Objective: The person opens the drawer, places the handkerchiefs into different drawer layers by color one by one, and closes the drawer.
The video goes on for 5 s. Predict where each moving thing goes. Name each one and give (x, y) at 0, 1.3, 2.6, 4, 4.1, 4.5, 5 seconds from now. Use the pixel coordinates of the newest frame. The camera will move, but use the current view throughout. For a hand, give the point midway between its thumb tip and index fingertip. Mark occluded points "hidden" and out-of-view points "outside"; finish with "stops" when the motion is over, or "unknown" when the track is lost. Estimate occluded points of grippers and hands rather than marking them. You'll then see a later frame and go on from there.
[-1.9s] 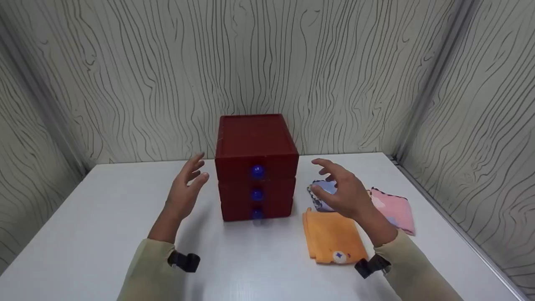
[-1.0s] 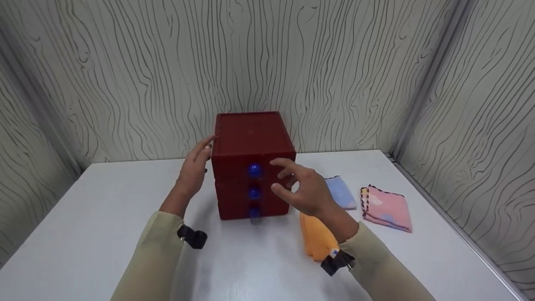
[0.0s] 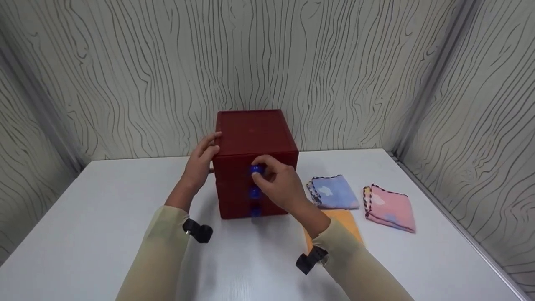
red drawer with blue knob: (257, 167) (259, 203) stops
orange handkerchief: (340, 224) (340, 224) (340, 224) (328, 225) stops
right hand: (259, 178) (264, 216) (302, 258) (322, 262) (322, 261) (322, 258) (327, 251)

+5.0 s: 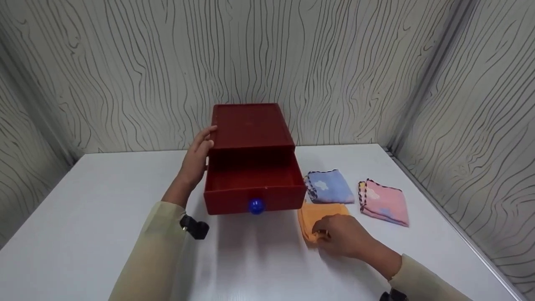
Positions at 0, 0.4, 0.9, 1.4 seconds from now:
orange handkerchief: (320, 218) (315, 217) (325, 208) (334, 196)
right hand: (322, 244) (326, 230) (334, 205) (342, 187)

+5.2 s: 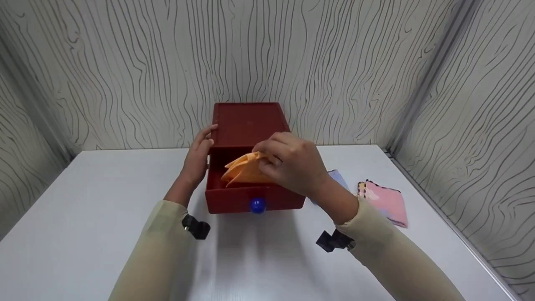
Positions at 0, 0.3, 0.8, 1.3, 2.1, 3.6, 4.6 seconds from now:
red drawer with blue knob: (257, 200) (257, 200) (257, 200) (257, 200) (257, 200) (258, 200) (256, 184)
orange handkerchief: (250, 171) (246, 172) (245, 172) (245, 176) (249, 147) stops
right hand: (267, 162) (261, 165) (261, 165) (258, 176) (263, 180) (261, 216) (258, 198)

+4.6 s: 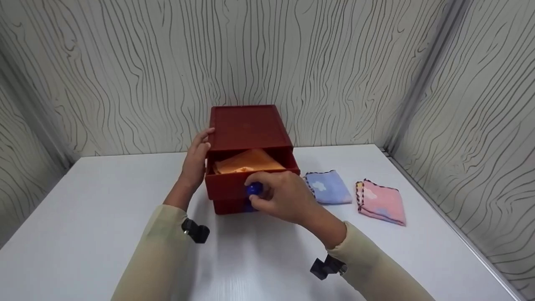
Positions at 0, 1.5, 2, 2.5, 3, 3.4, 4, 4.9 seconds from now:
red drawer with blue knob: (253, 186) (251, 164) (250, 164) (250, 163) (251, 164) (250, 164) (250, 169) (251, 169)
orange handkerchief: (249, 164) (249, 164) (249, 164) (249, 164) (249, 164) (249, 164) (249, 164) (239, 155)
right hand: (256, 199) (253, 176) (252, 173) (252, 174) (257, 178) (257, 176) (257, 178) (253, 174)

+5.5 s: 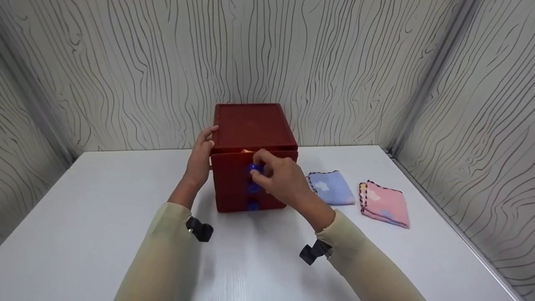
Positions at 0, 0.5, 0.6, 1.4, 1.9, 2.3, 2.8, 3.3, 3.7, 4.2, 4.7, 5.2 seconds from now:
red drawer with blue knob: (253, 186) (253, 186) (253, 186) (253, 186) (253, 185) (253, 186) (254, 197) (255, 205) (257, 213) (258, 223) (258, 229) (259, 234)
right hand: (260, 175) (258, 172) (258, 171) (254, 192) (254, 197) (256, 198) (257, 210) (258, 220) (261, 228) (262, 239) (261, 247) (265, 252)

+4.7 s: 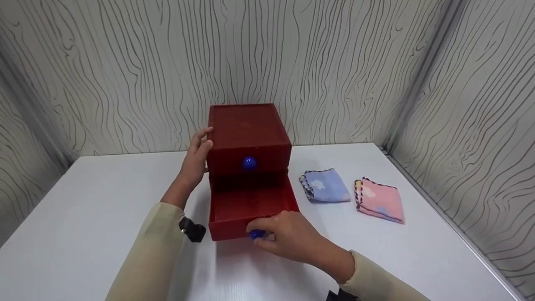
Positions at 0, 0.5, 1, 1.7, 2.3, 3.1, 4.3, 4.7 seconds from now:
right hand: (258, 246) (261, 251) (274, 234) (306, 194) (315, 197) (315, 202) (328, 184) (329, 178)

